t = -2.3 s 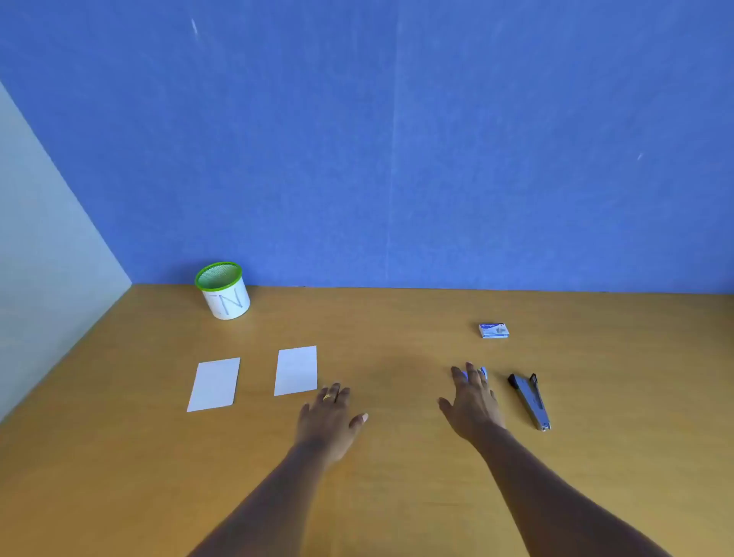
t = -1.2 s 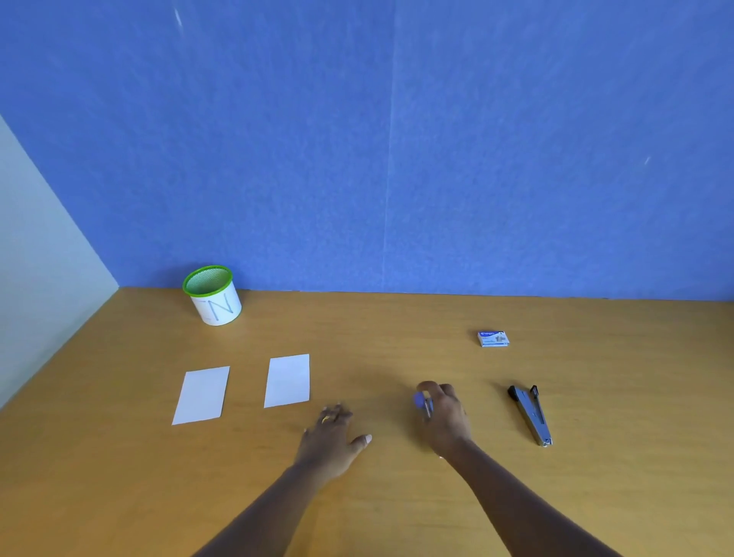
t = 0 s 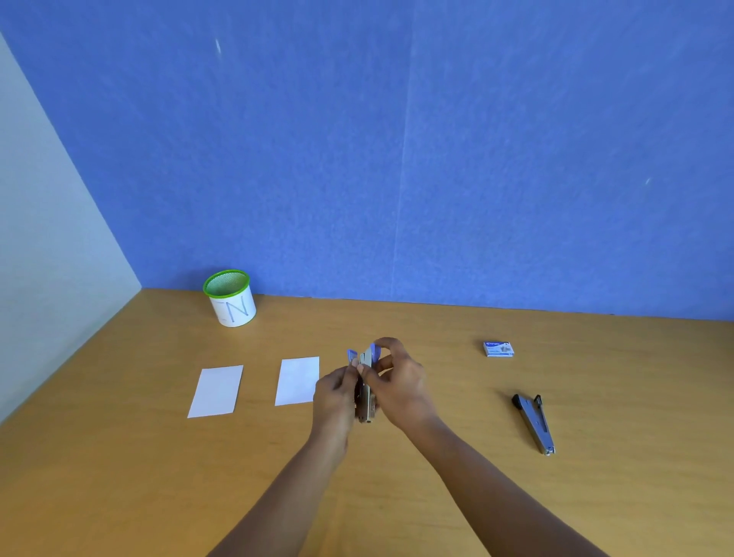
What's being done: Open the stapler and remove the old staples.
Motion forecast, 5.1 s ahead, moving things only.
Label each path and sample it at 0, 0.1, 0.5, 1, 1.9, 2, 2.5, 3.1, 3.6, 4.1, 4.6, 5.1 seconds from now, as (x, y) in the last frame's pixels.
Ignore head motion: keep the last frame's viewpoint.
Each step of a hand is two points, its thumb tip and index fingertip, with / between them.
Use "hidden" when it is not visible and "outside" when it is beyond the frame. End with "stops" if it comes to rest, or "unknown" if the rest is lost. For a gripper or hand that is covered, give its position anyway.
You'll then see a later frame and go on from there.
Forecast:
light blue and silver stapler: (364, 385) (363, 387) (358, 389) (359, 389) (362, 390) (361, 390) (355, 391) (320, 378) (325, 376) (329, 380) (345, 381) (347, 385)
left hand: (354, 362)/(369, 386) (350, 360)/(371, 379) (345, 354)/(371, 375) (347, 353)/(370, 377) (348, 360)/(365, 384) (348, 360)/(365, 384) (338, 369)/(355, 386) (292, 349)/(315, 356) (287, 342)/(316, 337) (303, 325)/(335, 328) (338, 316)/(369, 332) (339, 319)/(362, 337)
right hand: (356, 359)/(370, 341) (354, 363)/(367, 344) (351, 356)/(367, 354) (351, 350)/(366, 351) (357, 351)/(365, 349) (356, 352)/(365, 348) (359, 357)/(361, 355) (336, 363)/(339, 361) (344, 400)/(351, 402) (340, 387)/(347, 391) (349, 320)/(342, 304) (348, 325)/(346, 319)

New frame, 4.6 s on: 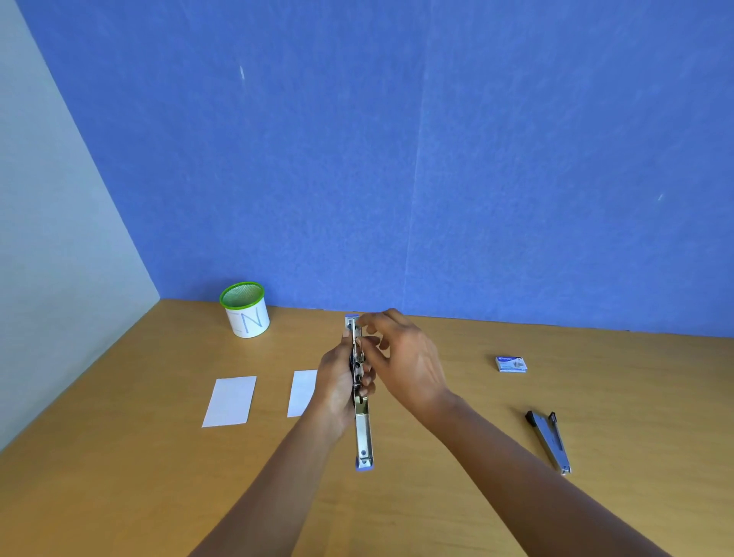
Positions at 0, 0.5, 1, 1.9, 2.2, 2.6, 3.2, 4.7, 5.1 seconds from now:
light blue and silver stapler: (359, 393) (361, 397) (354, 399) (343, 400) (339, 410) (341, 417) (348, 418) (345, 402) (349, 398)
small strip of old staples: hidden hidden hidden hidden hidden hidden (361, 411) (394, 405) hidden
left hand: (352, 328)/(382, 345) (353, 332)/(375, 349) (345, 333)/(366, 355) (354, 329)/(373, 353) (378, 340)/(379, 365) (391, 360)/(377, 376) (389, 364)/(373, 388) (365, 358)/(380, 381) (349, 356)/(374, 370)
right hand: (363, 333)/(356, 316) (362, 337)/(360, 331) (358, 354)/(355, 356) (356, 396)/(361, 382) (353, 412)/(347, 390) (352, 419)/(342, 395) (354, 398)/(349, 392) (375, 387)/(364, 390) (350, 394)/(356, 384)

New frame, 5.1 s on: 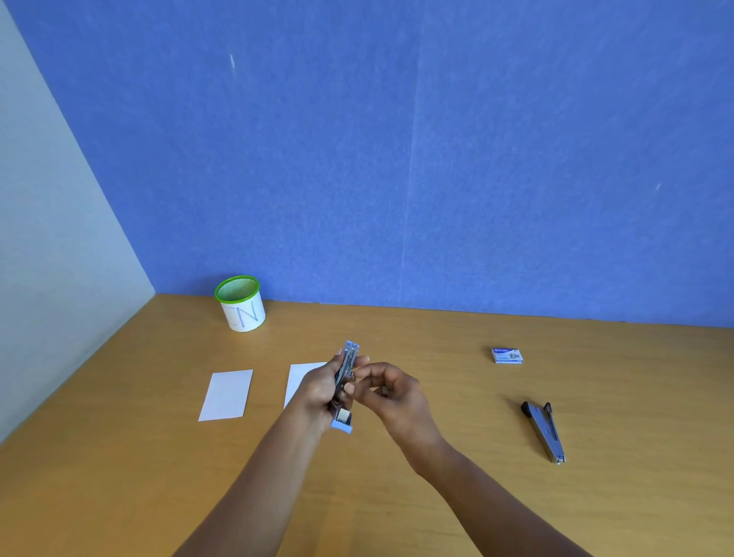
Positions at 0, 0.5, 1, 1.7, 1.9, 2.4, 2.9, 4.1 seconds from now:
light blue and silver stapler: (344, 390) (349, 394) (354, 397) (355, 401) (356, 402) (358, 403) (351, 403) (399, 458)
left hand: (344, 348)/(369, 362) (353, 347)/(367, 364) (358, 344)/(375, 362) (361, 345)/(378, 364) (363, 347)/(375, 368) (360, 351)/(382, 368) (347, 353)/(374, 364) (389, 445)/(403, 445)
right hand: (344, 386)/(351, 376) (359, 369)/(354, 365) (377, 357)/(369, 337) (381, 351)/(372, 348) (376, 361)/(367, 358) (368, 376)/(357, 368) (365, 389)/(359, 383) (390, 429)/(399, 439)

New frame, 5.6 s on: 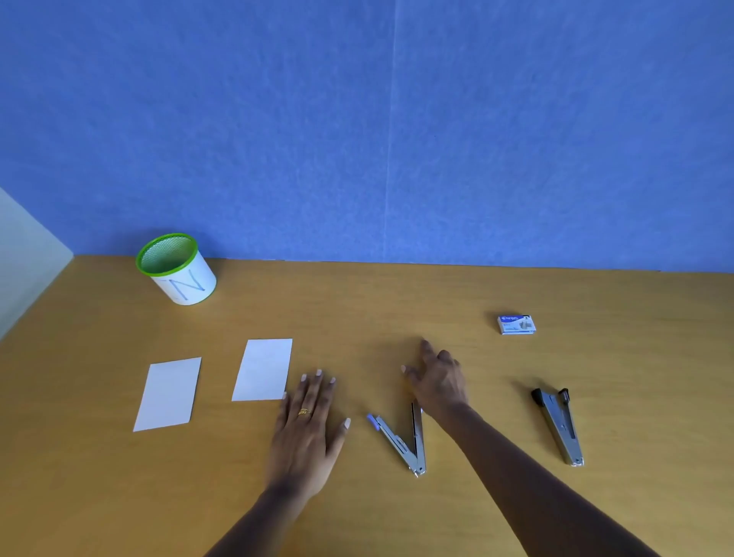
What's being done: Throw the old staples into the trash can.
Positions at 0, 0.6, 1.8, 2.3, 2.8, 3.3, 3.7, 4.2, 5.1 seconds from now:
left hand: (342, 412)/(327, 390) (341, 413)/(327, 387) (312, 474)/(291, 446) (262, 467)/(249, 433) (227, 437)/(218, 393) (216, 364)/(197, 335) (198, 322)/(178, 305) (193, 331)/(180, 311) (224, 339)/(207, 321)
right hand: (405, 359)/(427, 332) (367, 385)/(360, 344) (451, 439)/(452, 440) (426, 414)/(422, 415) (364, 404)/(346, 404) (302, 357)/(297, 355) (200, 279)/(201, 284) (167, 257)/(174, 252) (263, 339)/(257, 315)

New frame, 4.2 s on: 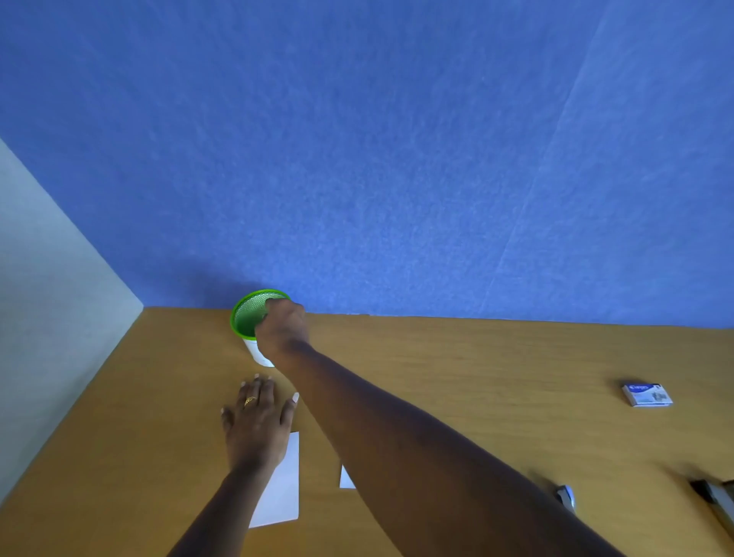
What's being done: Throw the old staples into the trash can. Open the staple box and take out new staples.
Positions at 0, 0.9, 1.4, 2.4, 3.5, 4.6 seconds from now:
small blue and white staple box: (647, 395) (647, 395) (647, 395) (641, 395) (556, 533) outside
left hand: (285, 400)/(267, 375) (325, 412)/(300, 388) (446, 437)/(421, 399) (503, 449)/(472, 404) (530, 517)/(524, 517) outside
right hand: (273, 321)/(272, 312) (375, 415)/(362, 384) (499, 436)/(497, 404) (638, 418)/(613, 381) (549, 541)/(545, 519) outside

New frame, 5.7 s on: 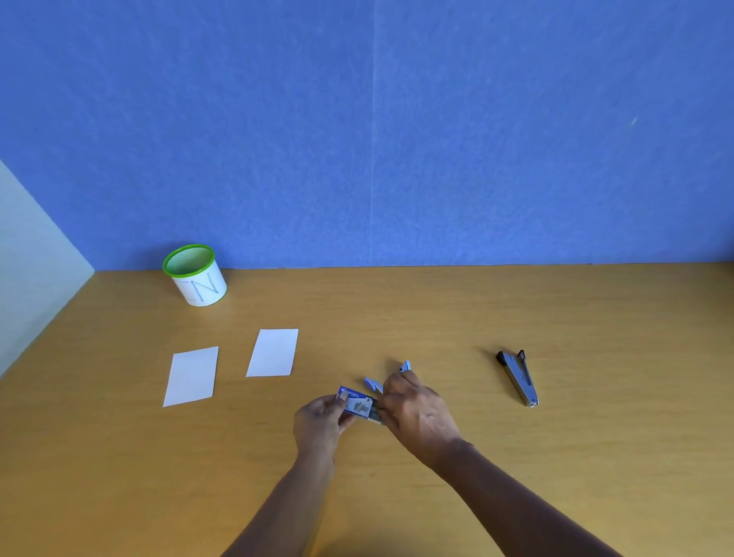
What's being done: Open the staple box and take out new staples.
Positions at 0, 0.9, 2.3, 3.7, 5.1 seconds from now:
small blue and white staple box: (358, 403) (353, 403) (357, 402) (379, 383) (467, 312)
left hand: (345, 395)/(348, 400) (340, 395)/(342, 401) (344, 398)/(344, 387) (365, 383)/(362, 386) (343, 371)/(348, 372)
right hand: (378, 422)/(383, 427) (394, 400)/(396, 405) (374, 396)/(379, 398) (366, 396)/(383, 374) (420, 341)/(435, 356)

